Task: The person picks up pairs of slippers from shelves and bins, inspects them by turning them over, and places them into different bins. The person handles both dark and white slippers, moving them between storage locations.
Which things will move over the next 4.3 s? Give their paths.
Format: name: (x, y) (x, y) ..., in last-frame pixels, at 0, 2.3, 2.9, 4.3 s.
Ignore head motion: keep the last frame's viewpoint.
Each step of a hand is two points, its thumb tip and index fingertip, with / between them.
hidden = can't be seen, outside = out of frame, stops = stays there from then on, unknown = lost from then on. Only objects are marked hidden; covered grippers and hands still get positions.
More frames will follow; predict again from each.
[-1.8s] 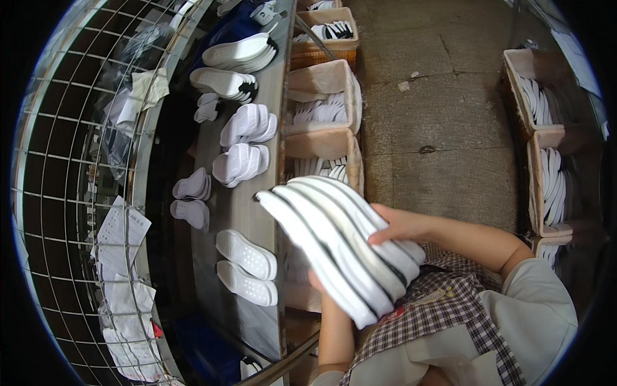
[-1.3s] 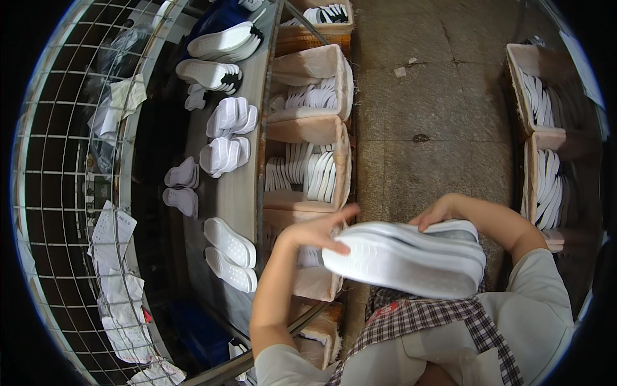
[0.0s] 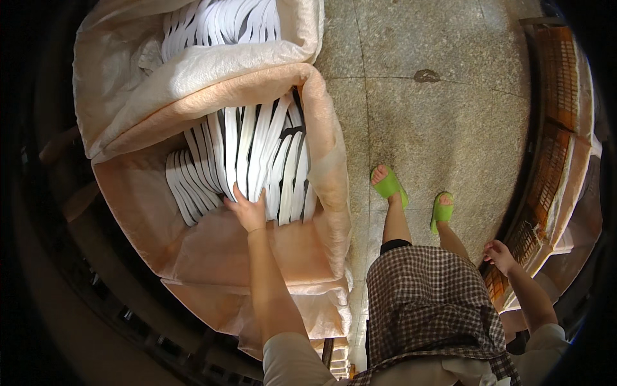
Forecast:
pair of off-white soles with black treads: hidden hidden (222, 153) (421, 241)
left hand: (256, 191)/(230, 180) (237, 180)/(230, 173) (205, 194)/(193, 186) (283, 201)/(270, 195)
right hand: (486, 251)/(487, 251) (471, 239)/(468, 239) (469, 236)/(467, 234) (458, 270)/(462, 258)

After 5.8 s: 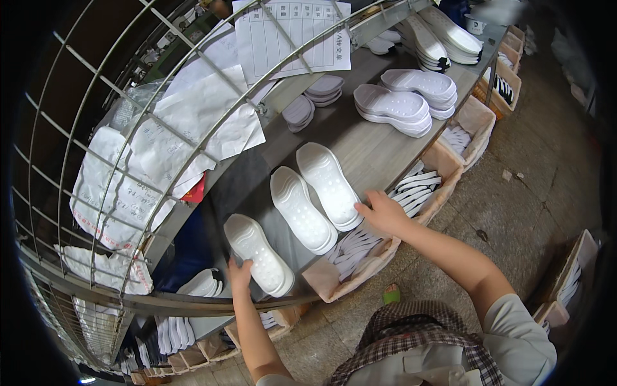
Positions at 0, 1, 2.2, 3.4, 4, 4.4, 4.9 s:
pair of off-white soles with black treads: (258, 254) (273, 230) stops
single white sole with black tread: (302, 210) (437, 241) (407, 190) (420, 193) (420, 193) (420, 193) hidden
single white sole with black tread: (329, 185) (487, 270) (469, 282) (456, 230) (398, 169) (405, 167) hidden
left hand: (243, 259)/(234, 251) (400, 254)/(396, 230) (384, 203)/(391, 196) (430, 219)/(436, 214) (390, 179)/(386, 174) (405, 173)/(397, 166) (424, 217)/(421, 202)
right hand: (360, 208)/(370, 199) (492, 301)/(496, 290) (471, 299)/(474, 297) (474, 253)/(478, 241) (459, 275)/(464, 266) (455, 275)/(459, 266) (466, 287)/(468, 280)

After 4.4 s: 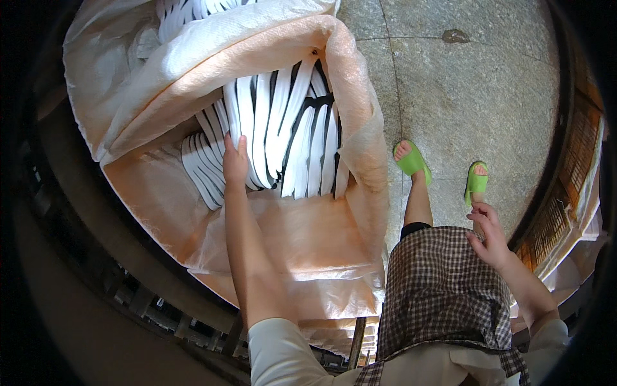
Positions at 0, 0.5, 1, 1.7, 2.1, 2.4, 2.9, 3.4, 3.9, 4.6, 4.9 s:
left hand: (244, 136)/(227, 134) (344, 207)/(312, 193) (405, 309)/(395, 299) (440, 323)/(437, 318) (426, 325)/(424, 320) (435, 316)/(439, 308) (423, 328)/(425, 324) (420, 333)/(423, 330) (416, 336)/(419, 333) (406, 339)/(408, 337) (403, 342)/(405, 341)
right hand: (472, 236)/(472, 219) (497, 259)/(497, 249) (526, 215)/(526, 197) (258, 338)/(253, 315) (281, 329)/(273, 315) (373, 290)/(369, 283) (367, 315)/(367, 313) (366, 322)/(365, 320) (374, 335)/(373, 333) (371, 342)/(370, 340) (373, 343)/(372, 341)

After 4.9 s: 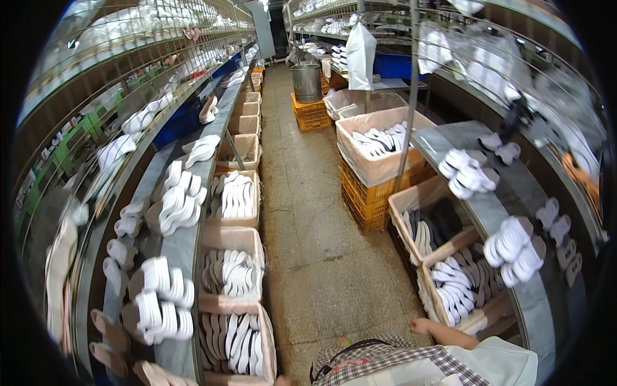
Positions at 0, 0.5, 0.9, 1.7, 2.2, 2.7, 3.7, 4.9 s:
left hand: (295, 375)/(291, 378) (279, 251)/(275, 253) (265, 220)/(262, 225) (271, 135)/(270, 137) (275, 113)/(274, 116) (279, 113)/(278, 116) (259, 111)/(259, 114) (297, 55)/(297, 55)
right hand: (410, 330)/(411, 328) (362, 228)/(365, 231) (313, 144)/(314, 144) (306, 97)/(306, 98) (305, 98)/(306, 99) (307, 94)/(308, 96) (277, 83)/(277, 84) (290, 68)/(290, 69)

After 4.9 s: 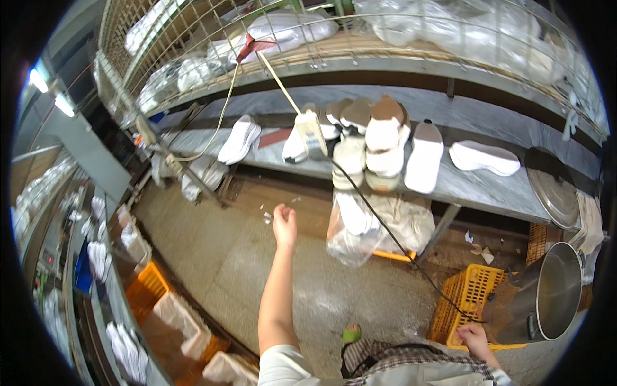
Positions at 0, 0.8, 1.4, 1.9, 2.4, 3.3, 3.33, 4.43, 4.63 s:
pair of bright white soles with black treads: (297, 143) (264, 170) (478, 375) hidden hidden hidden hidden hidden hidden
left hand: (293, 213)/(284, 208) (270, 218)/(269, 207) (421, 381)/(424, 382) unknown
right hand: (459, 332)/(457, 333) (402, 359)/(403, 358) outside/(464, 384) unknown

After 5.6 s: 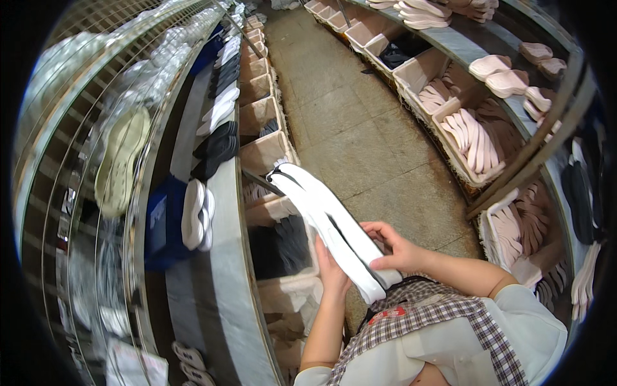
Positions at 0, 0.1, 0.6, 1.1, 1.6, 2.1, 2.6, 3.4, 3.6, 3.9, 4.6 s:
pair of off-white soles with black treads: hidden hidden hidden hidden (234, 29) (234, 29) (234, 29) (241, 28) (244, 25) (245, 16) (249, 9)
pair of bright white soles with black treads: (330, 228) (330, 190) (312, 68) (295, 37) (292, 21) (284, 18) (271, 16) (233, 34) (238, 29) (247, 21) (252, 17)
left hand: (336, 239)/(332, 227) (316, 201)/(329, 197) (286, 75)/(303, 65) (292, 37)/(295, 42) (290, 23)/(293, 25) (282, 20)/(284, 22) (270, 16)/(270, 20) (231, 33)/(233, 34) (237, 28)/(237, 30) (247, 21)/(247, 23) (252, 17)/(252, 17)
right hand: (369, 266)/(359, 225) (377, 192)/(359, 179) (358, 63)/(340, 68) (303, 33)/(303, 35) (299, 16)/(298, 19) (286, 14)/(288, 17) (276, 12)/(275, 16) (242, 27)/(241, 30) (243, 24)/(243, 28) (253, 13)/(250, 17) (260, 7)/(256, 10)

